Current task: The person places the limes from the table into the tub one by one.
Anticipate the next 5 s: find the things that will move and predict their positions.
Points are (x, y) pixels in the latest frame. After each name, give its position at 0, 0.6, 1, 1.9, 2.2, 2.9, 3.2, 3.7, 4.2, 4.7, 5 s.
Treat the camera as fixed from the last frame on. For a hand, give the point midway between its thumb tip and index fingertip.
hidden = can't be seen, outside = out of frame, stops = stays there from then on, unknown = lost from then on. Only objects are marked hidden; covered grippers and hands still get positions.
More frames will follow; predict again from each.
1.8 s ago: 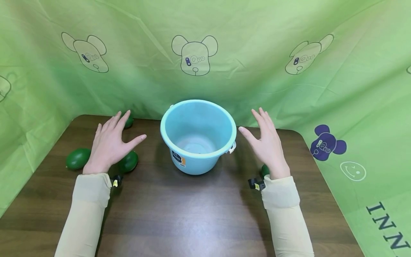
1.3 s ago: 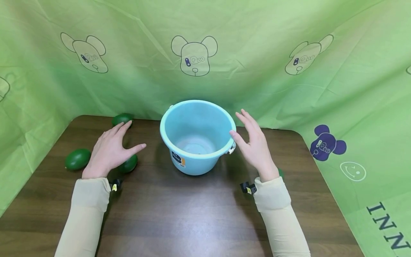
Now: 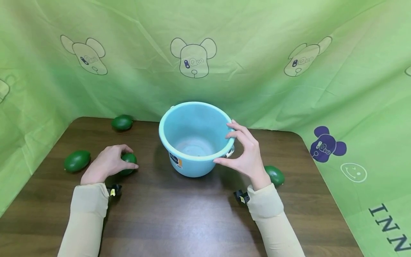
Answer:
light blue plastic tub: (196, 139) (197, 140) (194, 145) (189, 156) (186, 164) (185, 168) stops
green lime: (128, 163) (129, 143) (129, 134) (129, 128) (127, 128) (127, 127) (127, 128) (128, 128) (133, 130) (138, 133) (141, 135)
left hand: (147, 159) (146, 139) (144, 131) (143, 126) (141, 125) (141, 126) (141, 126) (143, 126) (148, 130) (152, 133) (155, 136)
right hand: (232, 148) (232, 152) (232, 155) (230, 163) (228, 167) (222, 165) stops

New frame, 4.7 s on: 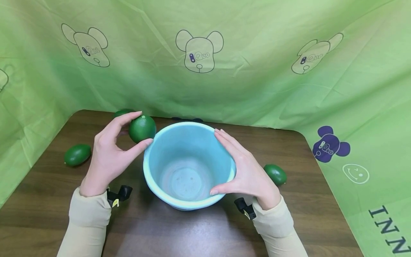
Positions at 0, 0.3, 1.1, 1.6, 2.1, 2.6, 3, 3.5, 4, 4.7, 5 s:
green lime: (143, 129) (145, 132) (158, 140) (166, 147) (173, 157) (176, 165) (179, 169) (181, 173) (181, 169) stops
left hand: (156, 129) (158, 132) (173, 141) (183, 147) (190, 160) (194, 167) (197, 172) (199, 174) (193, 162) (178, 147) (169, 142)

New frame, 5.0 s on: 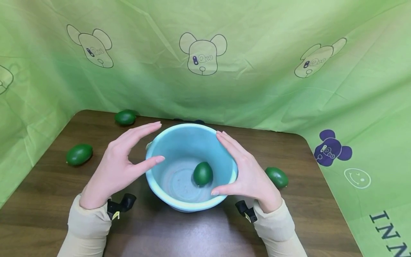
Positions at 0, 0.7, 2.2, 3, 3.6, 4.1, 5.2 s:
green lime: (80, 155) (80, 155) (80, 155) (80, 155) (80, 155) (81, 154) (80, 146)
left hand: (172, 144) (151, 133) (100, 113) (89, 117) (94, 126) (101, 141) (97, 139)

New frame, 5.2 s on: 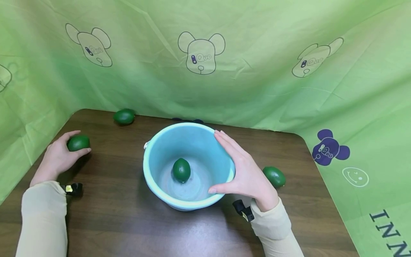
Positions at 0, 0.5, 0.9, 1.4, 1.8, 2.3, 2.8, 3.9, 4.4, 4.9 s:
green lime: (78, 143) (82, 139) (85, 135) (93, 131) (97, 129) (98, 126) (100, 125) (110, 124) (112, 124) (115, 124)
left hand: (96, 138) (97, 136) (100, 131) (109, 127) (112, 125) (113, 123) (116, 122) (127, 122) (128, 121) (131, 122)

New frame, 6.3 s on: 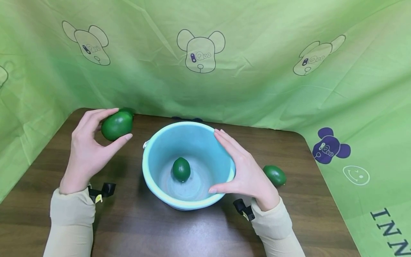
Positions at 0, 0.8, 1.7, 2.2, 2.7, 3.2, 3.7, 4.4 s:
green lime: (118, 126) (120, 128) (124, 131) (128, 133) (133, 137) (136, 139) (140, 143) (151, 150)
left hand: (135, 124) (138, 128) (141, 129) (145, 132) (150, 134) (153, 136) (156, 142) (166, 150)

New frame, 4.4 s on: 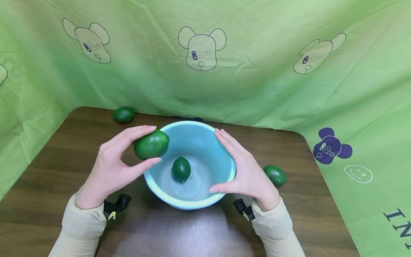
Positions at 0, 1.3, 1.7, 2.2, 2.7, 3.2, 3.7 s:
green lime: (152, 145) (167, 155) (169, 157) (170, 161) (171, 164) stops
left hand: (167, 145) (183, 156) (184, 158) (187, 163) (187, 166) stops

